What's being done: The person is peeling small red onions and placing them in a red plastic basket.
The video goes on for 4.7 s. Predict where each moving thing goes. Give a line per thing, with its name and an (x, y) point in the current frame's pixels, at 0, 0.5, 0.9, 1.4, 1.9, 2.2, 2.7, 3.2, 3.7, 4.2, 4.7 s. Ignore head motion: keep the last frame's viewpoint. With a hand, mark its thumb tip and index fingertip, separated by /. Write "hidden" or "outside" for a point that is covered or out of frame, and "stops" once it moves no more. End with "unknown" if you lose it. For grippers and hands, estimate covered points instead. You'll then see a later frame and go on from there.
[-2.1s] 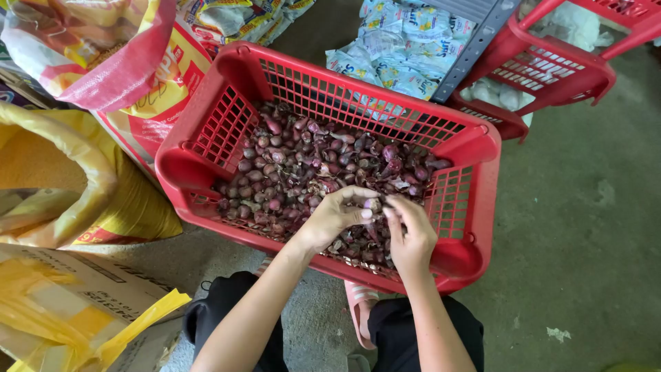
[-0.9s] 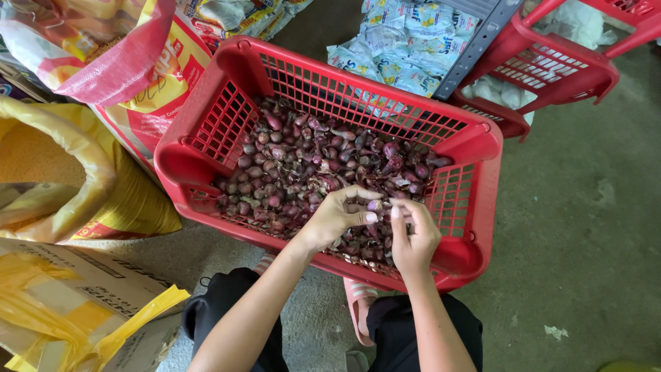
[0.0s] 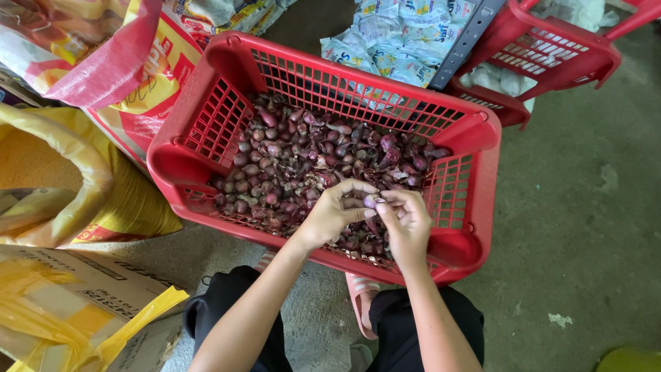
small pale purple onion: (371, 202) (370, 203) (371, 199) (373, 200) (348, 194) (238, 247) outside hidden hidden hidden hidden
small dark red onion: hidden hidden hidden hidden hidden hidden hidden hidden hidden (274, 152) (289, 164)
left hand: (373, 213)/(375, 190) (371, 214)/(376, 193) (367, 204)/(376, 189) (371, 202)/(375, 187) (347, 199)/(356, 187) (154, 178)/(150, 173) outside (237, 185)/(238, 180) (256, 174)/(243, 157) (276, 151)/(281, 143) (286, 156)/(296, 149)
right hand: (380, 199)/(384, 193) (395, 193)/(394, 186) (393, 192)/(398, 191) (383, 196)/(385, 200) (387, 207)/(394, 198) (365, 220)/(373, 212) (367, 213)/(376, 211) (369, 222)/(374, 210) (357, 223)/(364, 208) (363, 221)/(367, 209) (365, 217)/(369, 203)

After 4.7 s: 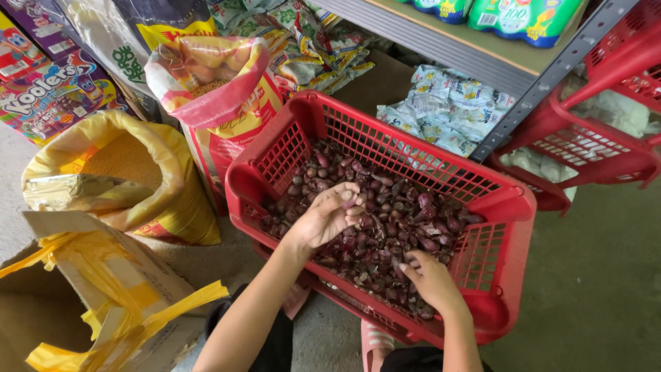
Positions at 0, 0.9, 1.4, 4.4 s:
left hand: (349, 195)/(358, 191) (68, 314)/(58, 309) (299, 257)/(304, 249) (376, 242)/(375, 252)
right hand: (404, 267)/(409, 256) (392, 263)/(408, 259) (424, 246)/(424, 238) (415, 266)/(406, 269)

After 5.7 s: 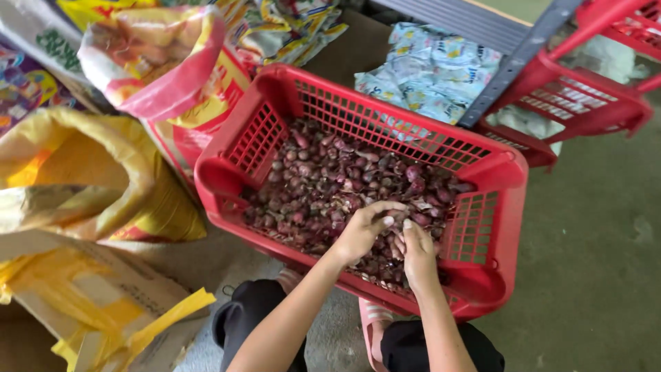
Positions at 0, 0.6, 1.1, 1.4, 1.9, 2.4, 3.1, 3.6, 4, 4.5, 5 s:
small pinkish red onion: (398, 218) (370, 199) (374, 215) (379, 222) (376, 216) (389, 229) (394, 226) (377, 212) (366, 200) (374, 208) hidden
left hand: (396, 224)/(409, 208) (370, 198)/(376, 192) (376, 211)/(373, 219) (377, 214)/(377, 215) (376, 214)/(372, 214) (384, 225)/(374, 226) (391, 224)/(382, 228) (381, 208)/(382, 210) (360, 187)/(373, 184) (372, 203)/(380, 191) (247, 206)/(245, 193)
right hand: (408, 221)/(398, 239) (412, 233)/(404, 244) (376, 223)/(380, 217) (386, 219)/(387, 216) (376, 229)/(380, 217) (388, 239)/(389, 227) (393, 233)/(396, 223) (427, 222)/(425, 216) (409, 221)/(412, 215) (407, 220)/(406, 223) (422, 219)/(421, 218)

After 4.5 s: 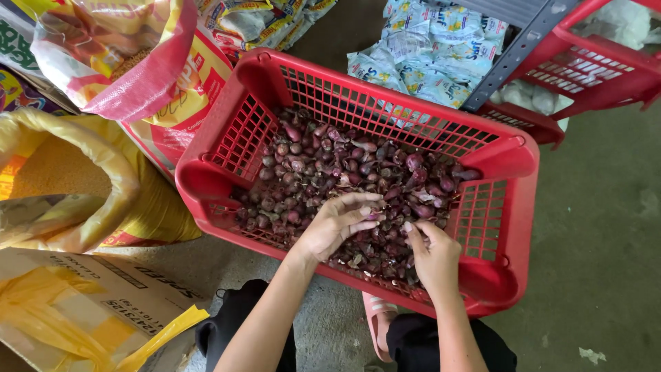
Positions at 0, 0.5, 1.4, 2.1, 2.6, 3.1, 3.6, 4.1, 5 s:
small round magenta onion: hidden hidden hidden (303, 197) (386, 234) (389, 237) (388, 236) (380, 231) (384, 236)
left hand: (369, 210)/(378, 195) (226, 226)/(223, 212) (192, 278)/(192, 257) (328, 204)/(319, 188) (382, 246)/(394, 225) (374, 243)/(390, 220) (382, 249)/(392, 227) (385, 246)/(388, 221) (385, 251)/(386, 227)
right hand: (409, 225)/(408, 228) (425, 222)/(424, 221) (414, 232)/(415, 221) (402, 236)/(398, 229) (389, 246)/(397, 224) (396, 251)/(391, 239) (399, 241)/(395, 236) (412, 229)/(412, 220) (399, 231)/(393, 218)

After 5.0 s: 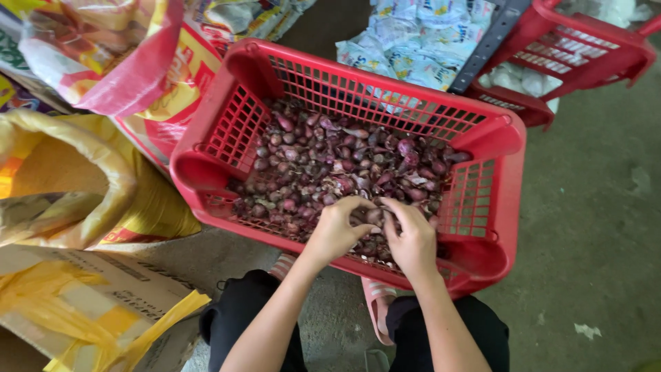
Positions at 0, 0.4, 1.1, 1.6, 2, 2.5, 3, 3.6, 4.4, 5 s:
right hand: (387, 211)/(381, 198) (396, 209)/(394, 199) (383, 220)/(379, 205) (381, 218)/(382, 210) (383, 219)/(380, 210) (384, 217)/(382, 214) (387, 218)/(386, 214) (394, 218)/(400, 211) (387, 224)/(386, 218) (381, 229)/(385, 215)

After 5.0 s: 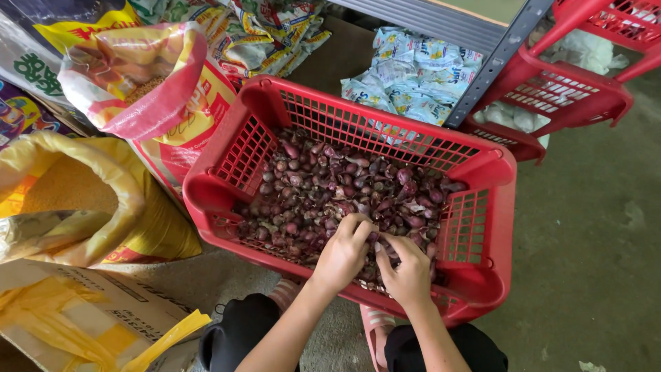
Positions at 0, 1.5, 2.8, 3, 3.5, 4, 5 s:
left hand: (362, 243)/(371, 225) (377, 251)/(378, 229) (377, 244)/(375, 224) (380, 245)/(376, 221) (378, 242)/(379, 221) (367, 226)/(372, 220) (373, 236)/(372, 226)
right hand: (379, 248)/(382, 235) (403, 234)/(402, 234) (396, 231)/(397, 213) (380, 237)/(383, 225) (403, 233)/(405, 227) (384, 235)/(382, 228) (390, 234)/(386, 230)

